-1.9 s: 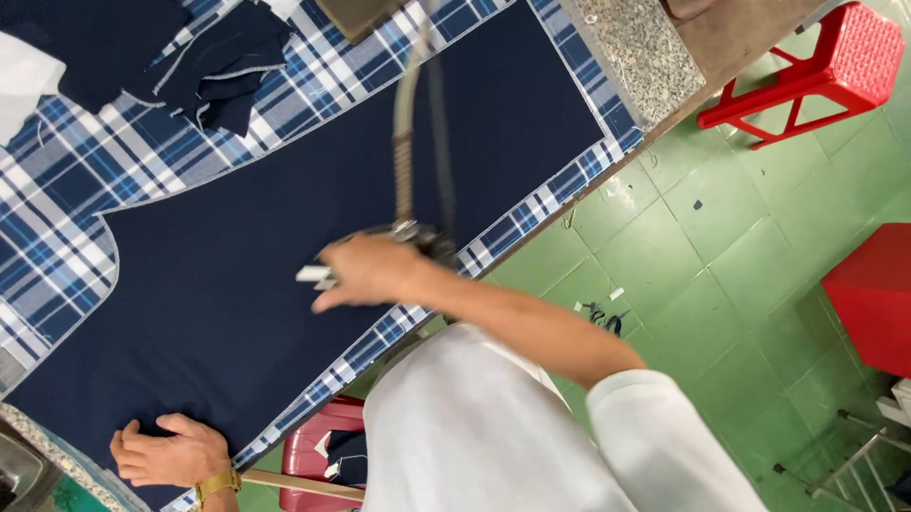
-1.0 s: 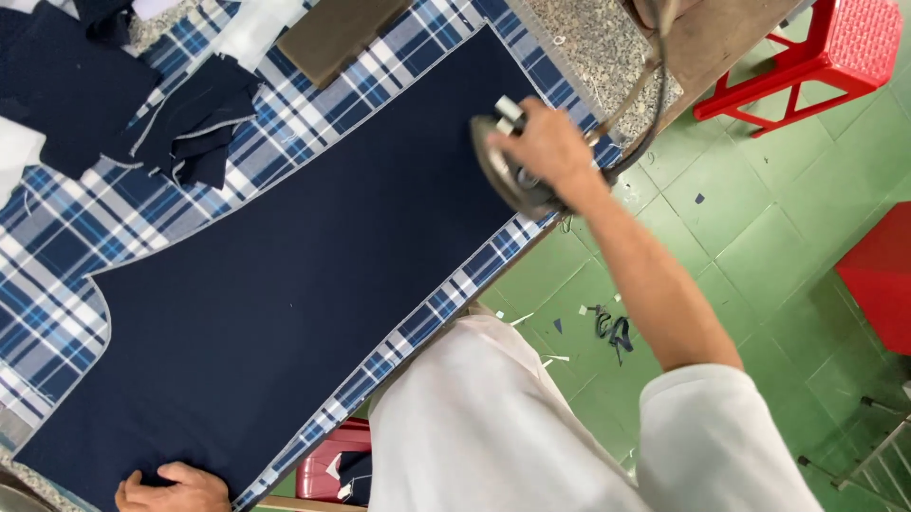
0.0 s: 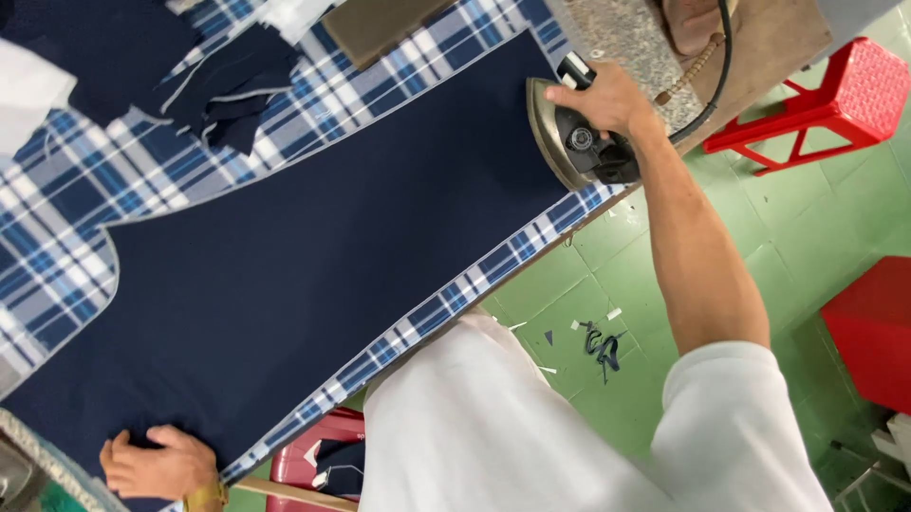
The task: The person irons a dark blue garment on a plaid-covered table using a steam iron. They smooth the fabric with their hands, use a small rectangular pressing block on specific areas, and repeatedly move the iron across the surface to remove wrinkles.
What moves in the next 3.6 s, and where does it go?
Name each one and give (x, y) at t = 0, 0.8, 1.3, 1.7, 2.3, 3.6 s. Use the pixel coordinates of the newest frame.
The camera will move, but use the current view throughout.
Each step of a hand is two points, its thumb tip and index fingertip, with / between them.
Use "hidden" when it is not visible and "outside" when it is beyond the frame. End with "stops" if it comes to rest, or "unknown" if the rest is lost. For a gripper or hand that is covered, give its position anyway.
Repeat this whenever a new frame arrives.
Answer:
steam iron with beige hose: (578, 137) (267, 325) (246, 276) (422, 158) (586, 95) (475, 145)
right hand: (543, 91)/(587, 56) (170, 377)/(212, 334) (153, 321)/(190, 268) (360, 129)/(400, 119) (562, 37)/(621, 18) (478, 98)/(497, 39)

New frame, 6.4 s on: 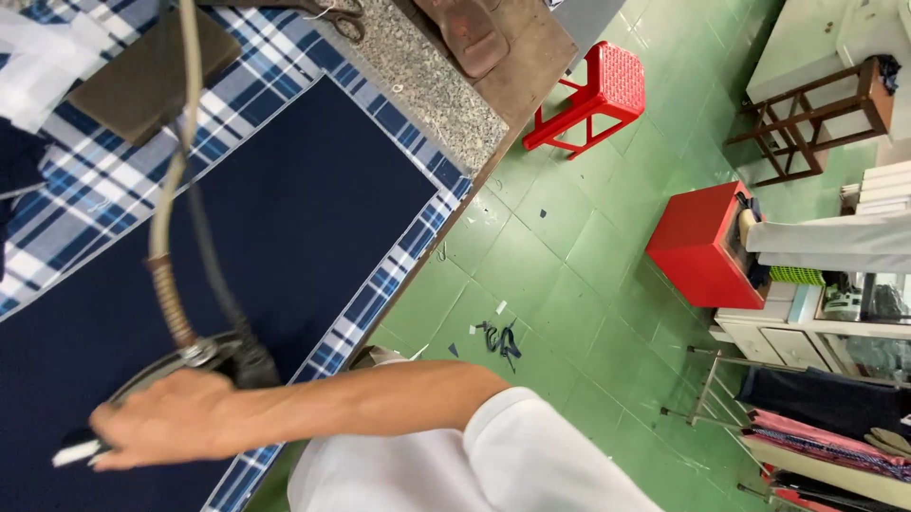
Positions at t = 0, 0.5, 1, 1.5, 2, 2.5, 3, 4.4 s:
steam iron with beige hose: (185, 395) (366, 177) (307, 213) (37, 455) outside (259, 239) (377, 140) (354, 242)
right hand: (97, 469)/(122, 432) (317, 161)/(342, 153) (252, 221)/(284, 203) outside outside (183, 213)/(240, 212) (337, 84)/(383, 70) (310, 221)/(350, 223)

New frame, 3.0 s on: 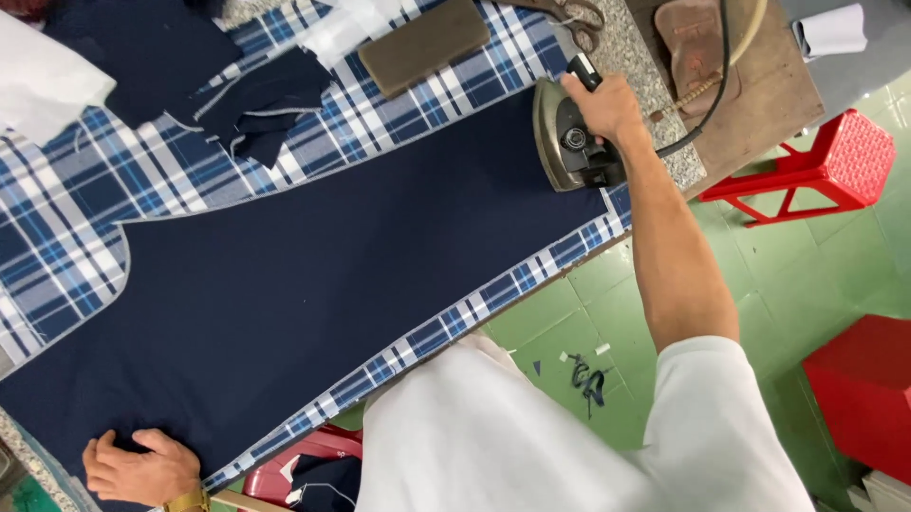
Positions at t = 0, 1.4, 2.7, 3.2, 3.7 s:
steam iron with beige hose: (575, 137) (522, 221) (578, 187) (366, 307) (212, 352)
right hand: (564, 76)/(608, 73) (495, 189)/(523, 203) (558, 146)/(587, 163) (318, 344)/(341, 309) (130, 395)/(172, 356)

